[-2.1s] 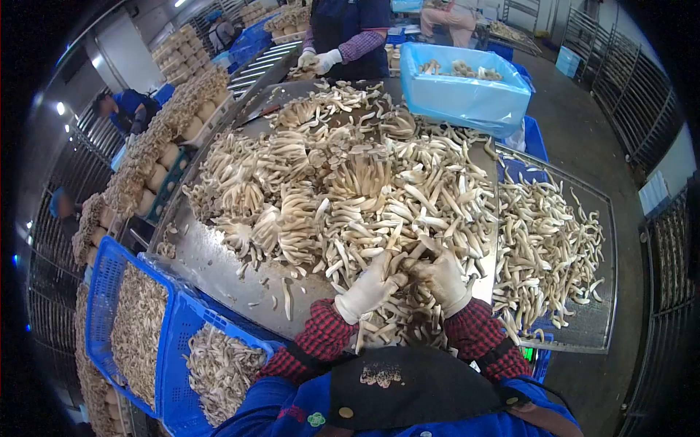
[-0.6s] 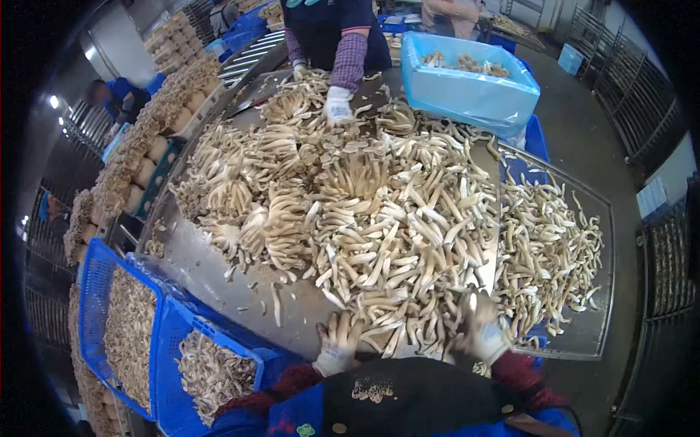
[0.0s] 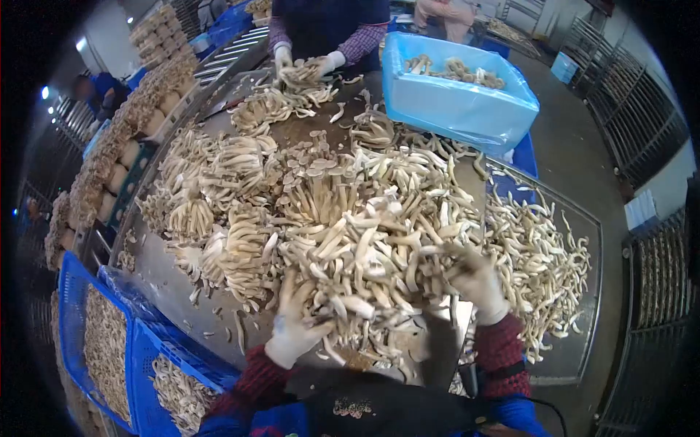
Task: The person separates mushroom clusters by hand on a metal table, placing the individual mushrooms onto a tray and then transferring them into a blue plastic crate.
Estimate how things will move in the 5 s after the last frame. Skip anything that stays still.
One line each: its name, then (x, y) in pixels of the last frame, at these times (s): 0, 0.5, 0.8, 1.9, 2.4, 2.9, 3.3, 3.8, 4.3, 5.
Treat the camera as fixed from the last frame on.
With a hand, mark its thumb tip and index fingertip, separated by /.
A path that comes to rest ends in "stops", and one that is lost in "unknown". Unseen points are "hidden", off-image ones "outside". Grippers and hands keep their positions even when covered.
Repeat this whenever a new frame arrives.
large heap of loose mushrooms: (377, 273) (379, 253) (385, 258) (380, 309) (434, 289) (549, 258) hidden hidden hidden hidden
armful of loose mushrooms: hidden hidden hidden hidden hidden (397, 205) (401, 203) (402, 264) (364, 285) (368, 324)
left hand: (333, 322)/(313, 284) (316, 281)/(289, 259) (323, 262)/(311, 240) (330, 357)/(317, 327) (426, 293)/(400, 260) (535, 211)/(538, 185) (383, 160)/(366, 152) (408, 275)/(408, 248) (309, 278)/(295, 255) (308, 343)/(269, 307)
right hand: (448, 281)/(444, 255) (432, 164)/(430, 149) (426, 203)/(408, 192) (426, 263)/(423, 244) (480, 250)/(462, 226) (603, 229)/(597, 217) (454, 177)/(454, 163) (397, 231)/(385, 216) (389, 224)/(383, 209) (435, 265)/(431, 252)

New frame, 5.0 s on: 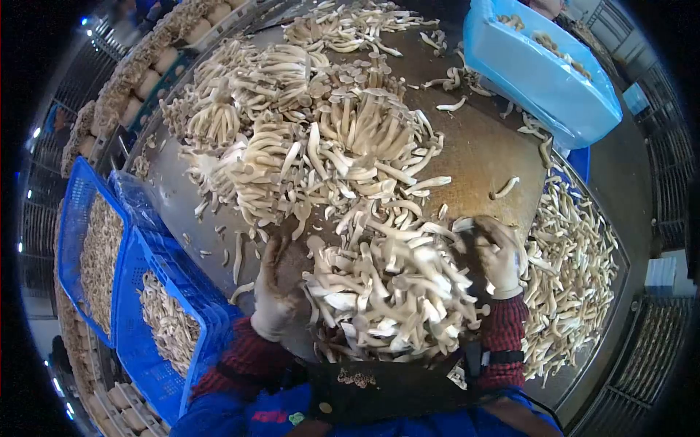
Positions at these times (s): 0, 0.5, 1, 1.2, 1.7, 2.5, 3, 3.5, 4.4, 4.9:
armful of loose mushrooms: (388, 290) (414, 293) (614, 281) hidden hidden hidden hidden hidden hidden hidden
bunch of loose mushrooms: hidden hidden (383, 216) (383, 216) (380, 216) (400, 263) (383, 303) (382, 301) (540, 296) (582, 294)
left hand: (310, 292)/(275, 238) (415, 320)/(378, 257) (597, 301)/(629, 240) (422, 168)/(404, 144) (359, 142)/(331, 131) (382, 201)/(388, 186) (360, 258)/(365, 230) (305, 337)/(290, 271) (526, 307)/(532, 259) (550, 269)/(556, 244)
right hand: (479, 240)/(479, 224) (439, 276)/(433, 229) (645, 259)/(645, 248) (591, 242)/(595, 225) (400, 157)/(412, 152) (412, 211)/(408, 190) (400, 254)/(398, 232) (468, 323)/(473, 312) (561, 272)/(569, 249) (582, 339)/(580, 341)

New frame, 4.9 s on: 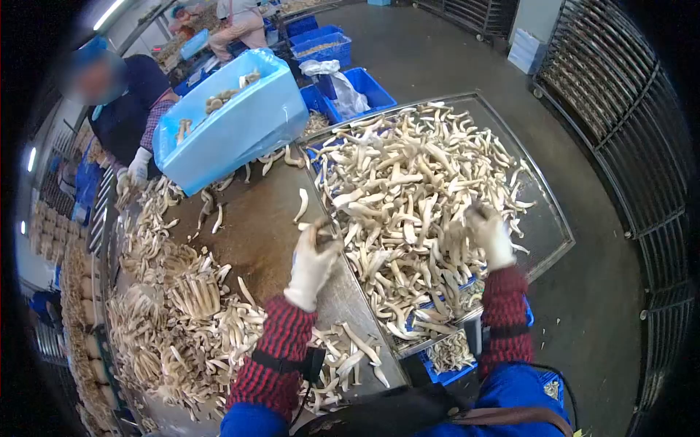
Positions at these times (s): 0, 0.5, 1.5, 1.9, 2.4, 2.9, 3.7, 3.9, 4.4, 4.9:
handful of loose mushrooms: hidden hidden hidden hidden hidden hidden hidden (244, 352) (226, 350) (245, 383)
left hand: (338, 242)/(327, 221) (395, 326)/(391, 310) (377, 289)/(382, 281) (382, 318)/(379, 303) (414, 359)/(413, 333) (294, 416)/(273, 396) (269, 394)/(249, 375) (232, 419)/(213, 422) (203, 354)/(195, 349) (242, 379)/(211, 366)
right hand: (469, 213)/(477, 211) (449, 262)/(463, 242) (398, 263)/(403, 252) (411, 223)/(415, 213) (393, 243)/(397, 231) (450, 259)/(461, 246) (269, 380)/(243, 352) (265, 312)/(256, 296) (206, 324)/(209, 319) (231, 359)/(222, 346)

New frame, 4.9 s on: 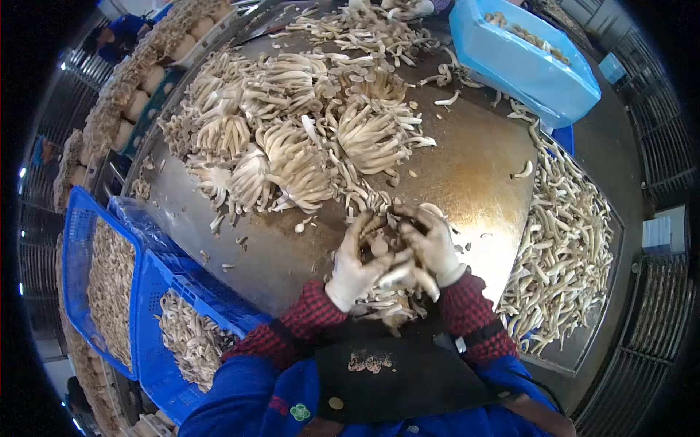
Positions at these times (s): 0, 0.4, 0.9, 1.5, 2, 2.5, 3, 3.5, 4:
handful of loose mushrooms: (394, 262) (393, 312) (396, 324) (530, 320) hidden hidden hidden hidden hidden
small handful of mushrooms: hidden hidden hidden hidden (408, 334) (397, 339) (425, 333) (574, 307) hidden
left hand: (388, 255)/(364, 212) (390, 327)/(391, 297) (389, 328)/(376, 288) (523, 340)/(550, 291) (438, 298)/(434, 265) (360, 364)/(362, 316) (408, 341)/(424, 313) (471, 341)/(489, 311) (379, 366)/(390, 356)
right hand: (402, 228)/(400, 206) (408, 301)/(415, 283) (401, 339)/(424, 293) (543, 316)/(534, 301) (474, 288)/(477, 261) (433, 359)/(446, 327) (428, 352)/(448, 321) (569, 323)/(597, 314) (437, 322)/(429, 310)

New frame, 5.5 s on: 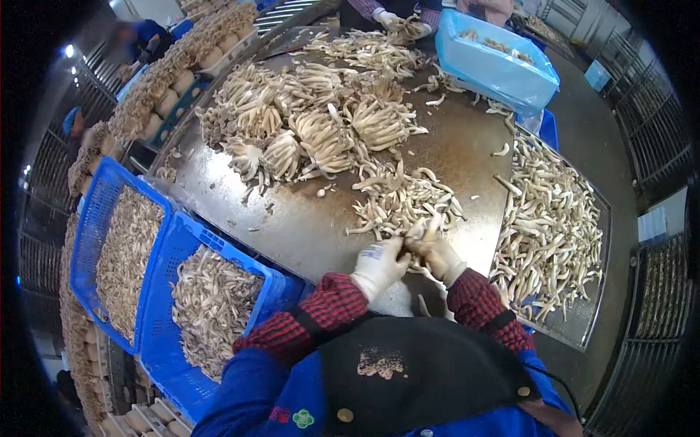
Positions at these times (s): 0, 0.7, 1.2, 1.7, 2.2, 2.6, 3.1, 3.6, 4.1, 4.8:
pile of small mushroom pieces: (405, 205) (402, 207) (407, 214) (389, 223) (409, 211) (409, 211) (409, 211) (409, 211) (409, 211) (399, 208)
left hand: (408, 255)/(400, 244) (360, 259)/(358, 250) (373, 193)/(371, 184) (343, 198)/(343, 193) (396, 183)/(404, 170) (360, 178)/(365, 173) (360, 173)/(354, 167) (417, 190)/(416, 180) (366, 186)/(358, 178) (357, 217)/(351, 209)
right hand: (411, 244)/(407, 246) (407, 232)/(405, 218) (403, 213)/(407, 205) (400, 175)/(399, 165) (525, 192)/(532, 179) (509, 195)/(513, 179) (497, 157)/(493, 148) (410, 211)/(402, 189) (488, 174)/(485, 162) (429, 205)/(430, 198)

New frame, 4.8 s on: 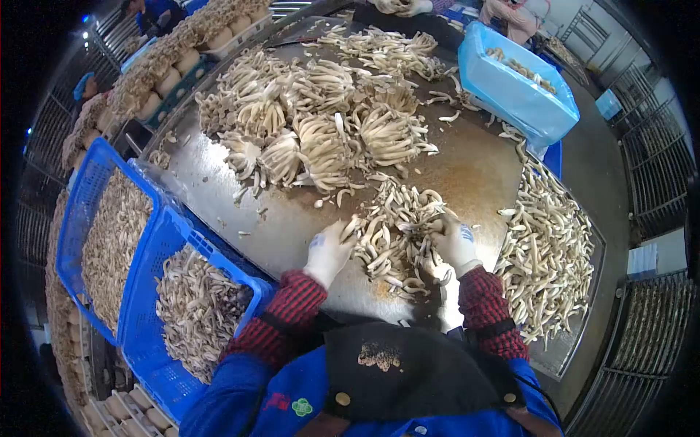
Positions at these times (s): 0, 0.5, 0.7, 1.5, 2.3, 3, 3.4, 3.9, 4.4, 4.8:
left hand: (355, 239)/(349, 228) (353, 225)/(355, 218) (362, 227)/(367, 225) (349, 287)/(349, 272) (352, 283)/(352, 272) (381, 279)/(373, 252) (398, 290)/(392, 253) (368, 205)/(358, 182) (354, 137)/(338, 131) (377, 177)/(372, 159)
right hand: (431, 234)/(433, 226) (386, 242)/(386, 237) (410, 231)/(403, 228) (391, 280)/(381, 266) (405, 277)/(399, 267) (494, 241)/(492, 234) (447, 240)/(460, 220) (430, 202)/(428, 192) (368, 137)/(371, 128) (383, 173)/(385, 162)

